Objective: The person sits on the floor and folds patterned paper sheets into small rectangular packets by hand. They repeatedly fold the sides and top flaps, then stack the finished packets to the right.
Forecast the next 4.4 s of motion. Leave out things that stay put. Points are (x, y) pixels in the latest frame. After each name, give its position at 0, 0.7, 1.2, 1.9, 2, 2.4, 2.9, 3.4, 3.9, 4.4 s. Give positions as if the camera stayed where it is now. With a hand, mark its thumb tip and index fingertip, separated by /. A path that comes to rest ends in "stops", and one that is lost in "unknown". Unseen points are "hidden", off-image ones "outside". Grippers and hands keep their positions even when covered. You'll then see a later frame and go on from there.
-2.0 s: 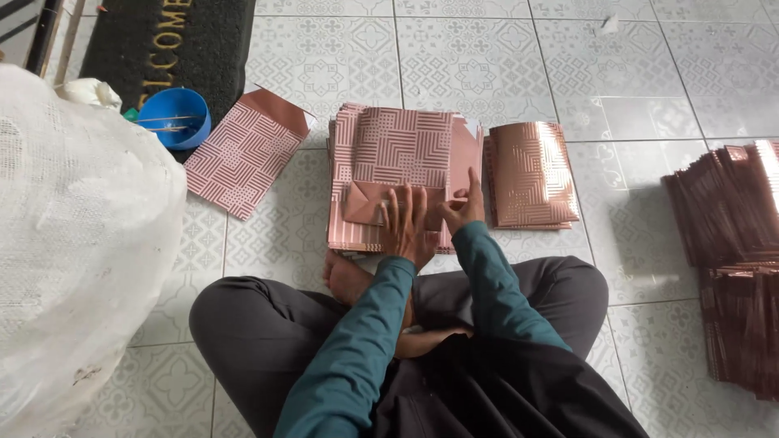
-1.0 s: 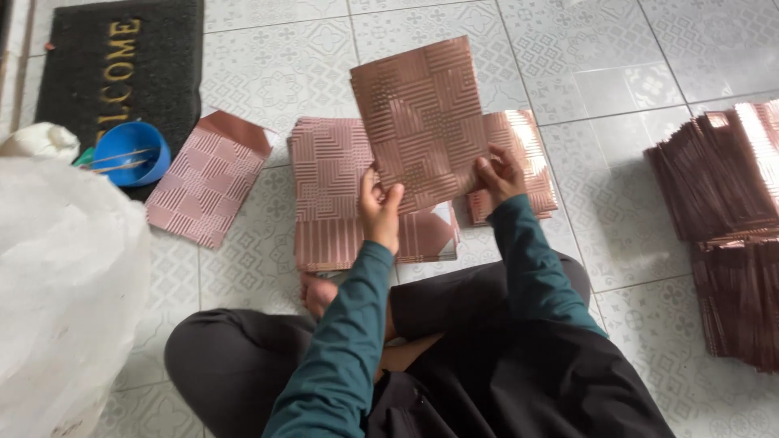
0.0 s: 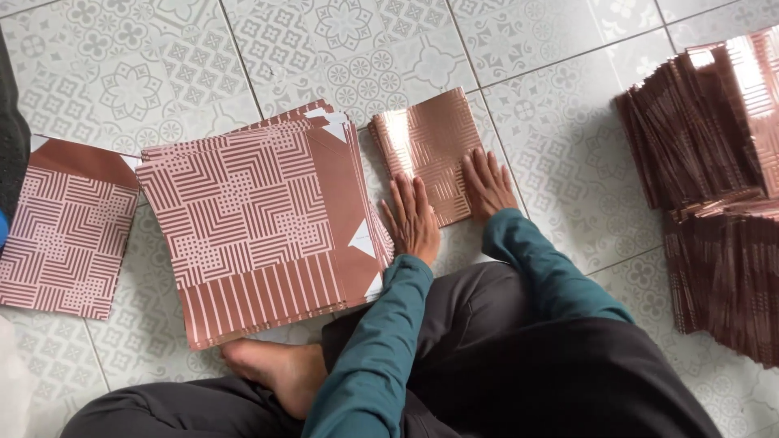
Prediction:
shiny rose-gold folded paper packet: (431, 153) (433, 150) (433, 152) (415, 178) stops
pink patterned paper bag sheet: (258, 223) (258, 223) (258, 223) (258, 223) (258, 223) (268, 220) (275, 217) (266, 225) (264, 226) (209, 156)
left hand: (428, 206)/(418, 179) (449, 207)/(423, 176) (450, 211)/(424, 177) (235, 289)/(177, 274) (228, 298)/(165, 290) (232, 298)/(179, 289) (223, 298)/(185, 289) (196, 306)/(160, 287) (163, 297)/(160, 297) (104, 228)/(113, 250)
right hand: (469, 191)/(464, 158) (473, 184)/(471, 155) (481, 182)/(473, 160) (355, 259)/(353, 230) (344, 264)/(357, 231) (349, 258)/(379, 231) (371, 235)/(390, 214) (368, 228)/(369, 235) (369, 219)/(371, 222) (283, 139)/(297, 130)

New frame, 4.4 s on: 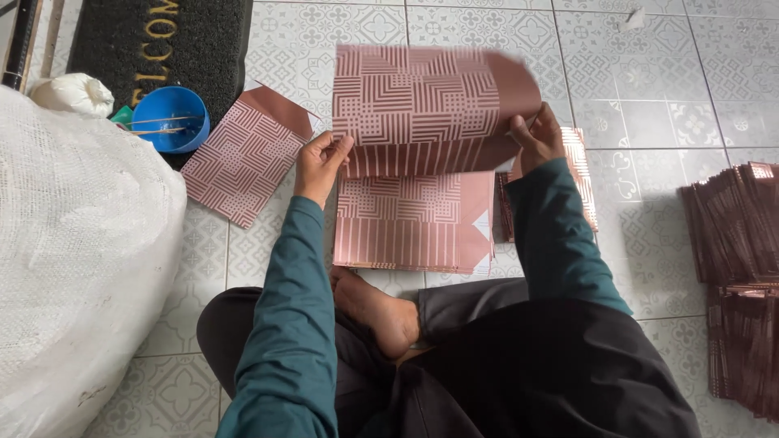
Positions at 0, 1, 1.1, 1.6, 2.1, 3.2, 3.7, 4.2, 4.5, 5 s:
pink patterned paper bag sheet: (432, 113) (414, 185) (414, 190) (413, 190) (417, 189) (416, 189) (413, 206) (411, 217) stops
left hand: (350, 136)/(342, 155) (389, 240)/(384, 213) (389, 244)/(384, 218) (389, 247)/(381, 218) (386, 247)/(382, 220) (348, 242)/(344, 216) (411, 236)/(421, 206) (424, 242)/(413, 213) (421, 240)/(417, 212) (426, 239)/(416, 219)
right hand: (510, 111)/(518, 108) (453, 239)/(448, 233) (450, 241)/(446, 237) (421, 244)/(433, 241) (422, 249)/(437, 219) (416, 256)/(414, 239) (415, 268)/(413, 261) (408, 220)/(409, 194) (409, 191)/(407, 164) (380, 170)/(371, 146)

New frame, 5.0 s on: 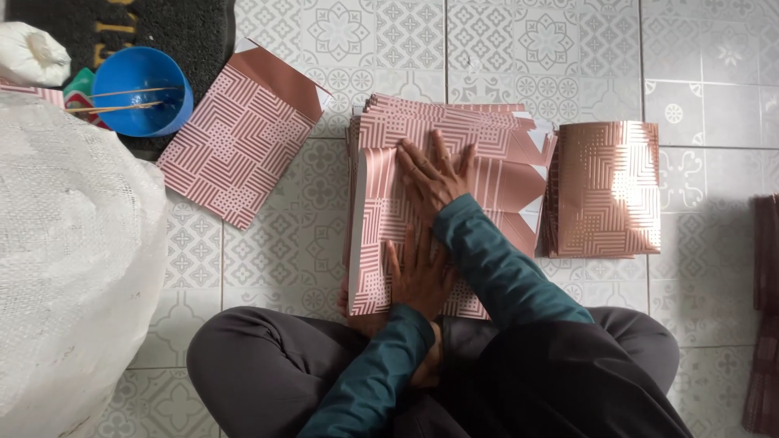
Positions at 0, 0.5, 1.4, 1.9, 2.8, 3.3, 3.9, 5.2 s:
pink patterned paper bag sheet: (441, 231) (437, 231) (440, 231) (433, 227) (454, 211) (447, 201) (444, 205) (436, 198)
left hand: (457, 265)/(447, 240) (445, 266)/(442, 235) (462, 261)/(456, 228) (458, 264)/(450, 232) (410, 269)/(399, 243) (407, 217)/(383, 206) (401, 221)/(383, 198) (388, 237)/(379, 199)
right hand: (406, 177)/(397, 147) (367, 166)/(354, 136) (521, 176)/(530, 150) (451, 150)/(452, 129) (518, 215)/(536, 215) (479, 201)/(494, 211) (479, 207)/(510, 178) (404, 175)/(397, 138)

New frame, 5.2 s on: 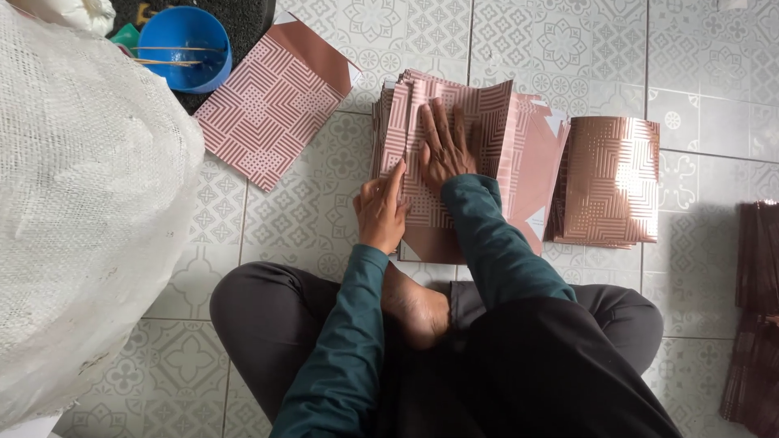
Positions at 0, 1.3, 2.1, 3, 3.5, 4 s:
left hand: (405, 202)/(401, 163) (393, 222)/(411, 187) (404, 208)/(405, 199) (413, 198)/(411, 188) (437, 167)/(449, 141) (451, 169)/(446, 139)
right hand: (424, 146)/(421, 109) (418, 164)/(427, 131) (422, 155)/(428, 122) (418, 210)/(417, 183) (423, 248)/(419, 224) (413, 283)/(411, 248)

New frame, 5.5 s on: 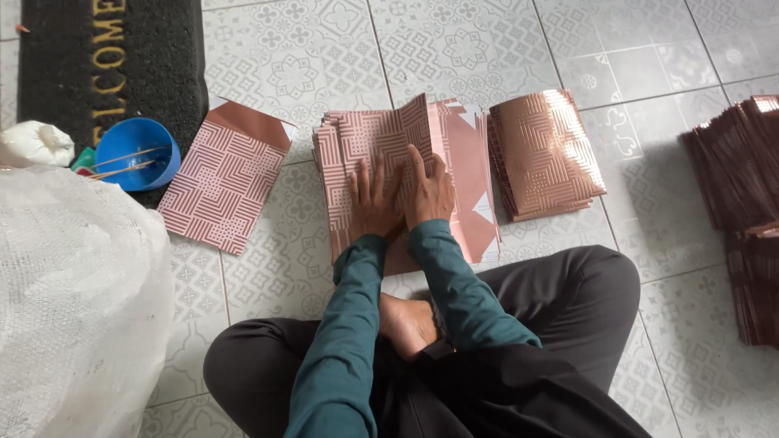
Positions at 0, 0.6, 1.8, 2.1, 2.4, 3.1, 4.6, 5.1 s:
left hand: (413, 195)/(404, 163) (413, 193)/(404, 162) (412, 201)/(408, 164) (414, 201)/(407, 165) (411, 201)/(409, 169) (425, 205)/(432, 177) (416, 200)/(411, 166) (370, 251)/(351, 229)
right hand: (420, 187)/(410, 145) (428, 222)/(441, 172) (413, 164)/(413, 135) (412, 149)/(411, 122) (430, 220)/(424, 200) (441, 262)/(432, 242) (442, 256)/(433, 230) (453, 225)/(441, 220)

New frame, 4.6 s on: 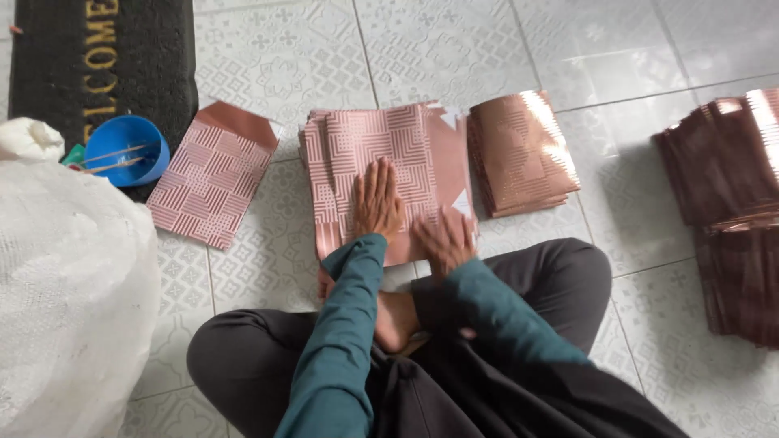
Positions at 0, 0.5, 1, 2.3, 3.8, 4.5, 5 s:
pink patterned paper bag sheet: (383, 185) (384, 189) (422, 141) (434, 155) (439, 155) (438, 145) (437, 149)
left hand: (397, 199)/(392, 166) (353, 248)/(334, 227) (459, 227)/(422, 155) (436, 219)/(424, 185) (416, 212)/(420, 215) (457, 231)/(440, 210) (437, 226)/(437, 217)
right hand: (423, 253)/(413, 228) (433, 222)/(421, 217) (461, 195)/(465, 201) (461, 218)/(449, 185) (467, 232)/(468, 223) (444, 217)/(441, 203) (433, 229)/(441, 212)

